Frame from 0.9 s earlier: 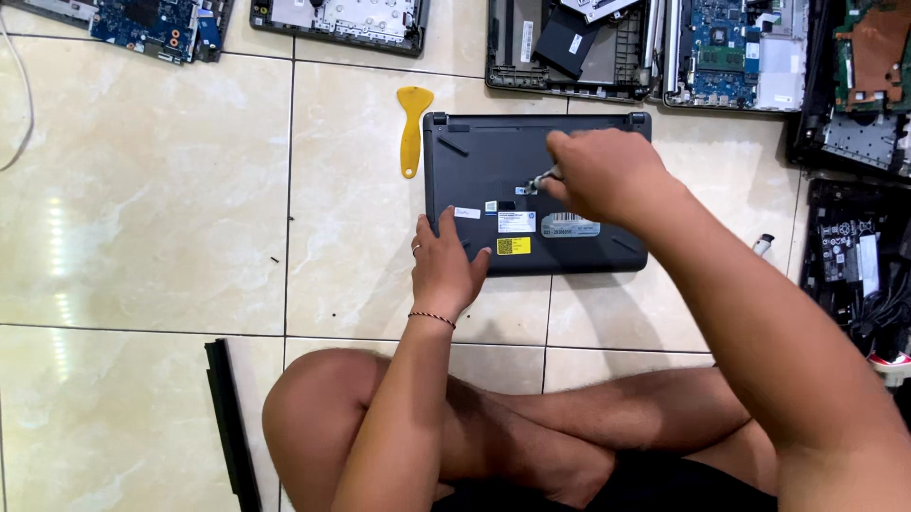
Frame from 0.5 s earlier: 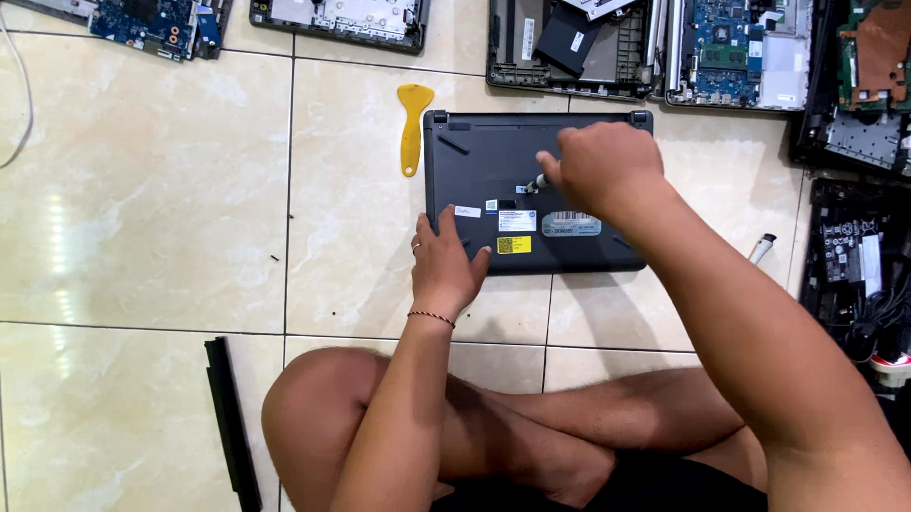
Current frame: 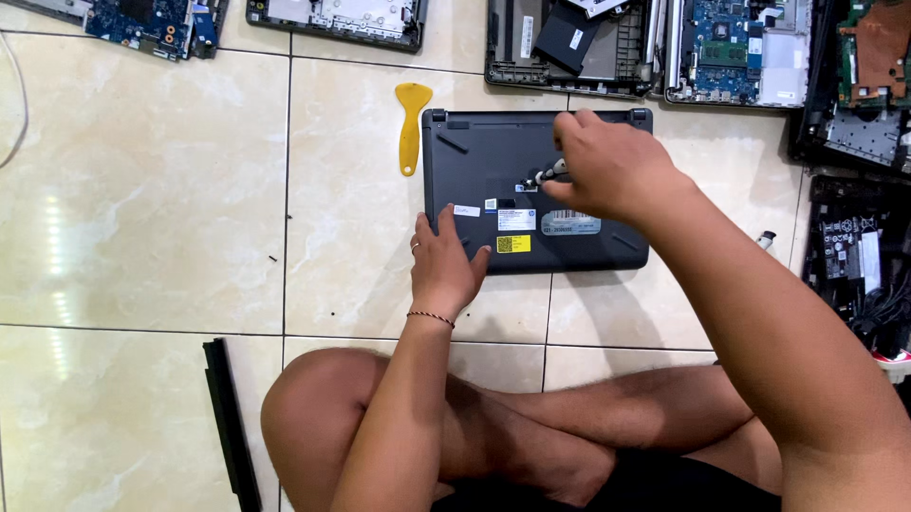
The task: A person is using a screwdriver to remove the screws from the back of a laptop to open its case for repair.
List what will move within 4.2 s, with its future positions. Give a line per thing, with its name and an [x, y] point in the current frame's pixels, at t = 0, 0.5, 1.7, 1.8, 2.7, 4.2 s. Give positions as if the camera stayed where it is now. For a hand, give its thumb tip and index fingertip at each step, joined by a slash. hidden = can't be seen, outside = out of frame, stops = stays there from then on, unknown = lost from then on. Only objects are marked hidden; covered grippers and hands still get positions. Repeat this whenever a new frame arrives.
black laptop with stickers: [535, 191] [535, 190] [535, 187] [532, 207] [531, 229] [536, 248]
black and silver screwdriver: [552, 172] [547, 177] [607, 208] [612, 219] [669, 223] hidden
long black laptop battery: [231, 425] [231, 425] [231, 425] [231, 425] [226, 411] [568, 157]
left hand: [483, 249]/[447, 209] [483, 251]/[446, 210] [470, 240]/[436, 196] [467, 248]/[431, 209] [253, 390]/[217, 389] [445, 189]/[427, 162]
right hand: [546, 179]/[566, 146] [557, 191]/[556, 147] [629, 212]/[631, 220] [633, 224]/[637, 234] [674, 249]/[687, 247] [576, 175]/[589, 157]

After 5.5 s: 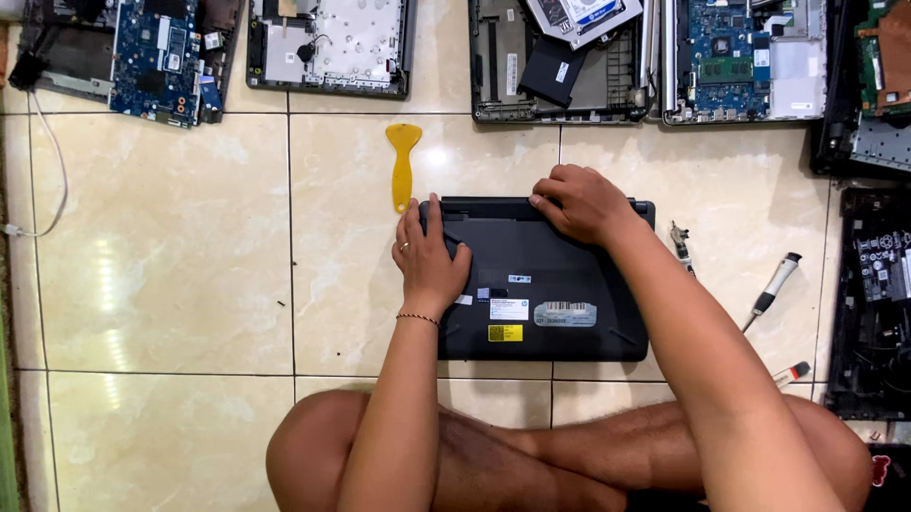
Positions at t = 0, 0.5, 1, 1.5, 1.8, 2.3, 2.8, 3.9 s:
long black laptop battery: [530, 208] [540, 213] [543, 216] [543, 215] [542, 212] [548, 205] stops
left hand: [461, 249]/[435, 198] [487, 254]/[474, 200] [513, 252]/[495, 198] [484, 222]/[471, 196] [473, 211]/[453, 199] [464, 204]/[454, 189] [458, 199]/[457, 191] [486, 224]/[478, 201]
right hand: [533, 197]/[542, 197] [516, 245]/[539, 194] [520, 242]/[539, 197] [550, 212]/[556, 196] [612, 210]/[626, 198] [614, 206]/[626, 191] [622, 207]/[631, 191] [619, 201]/[619, 197]

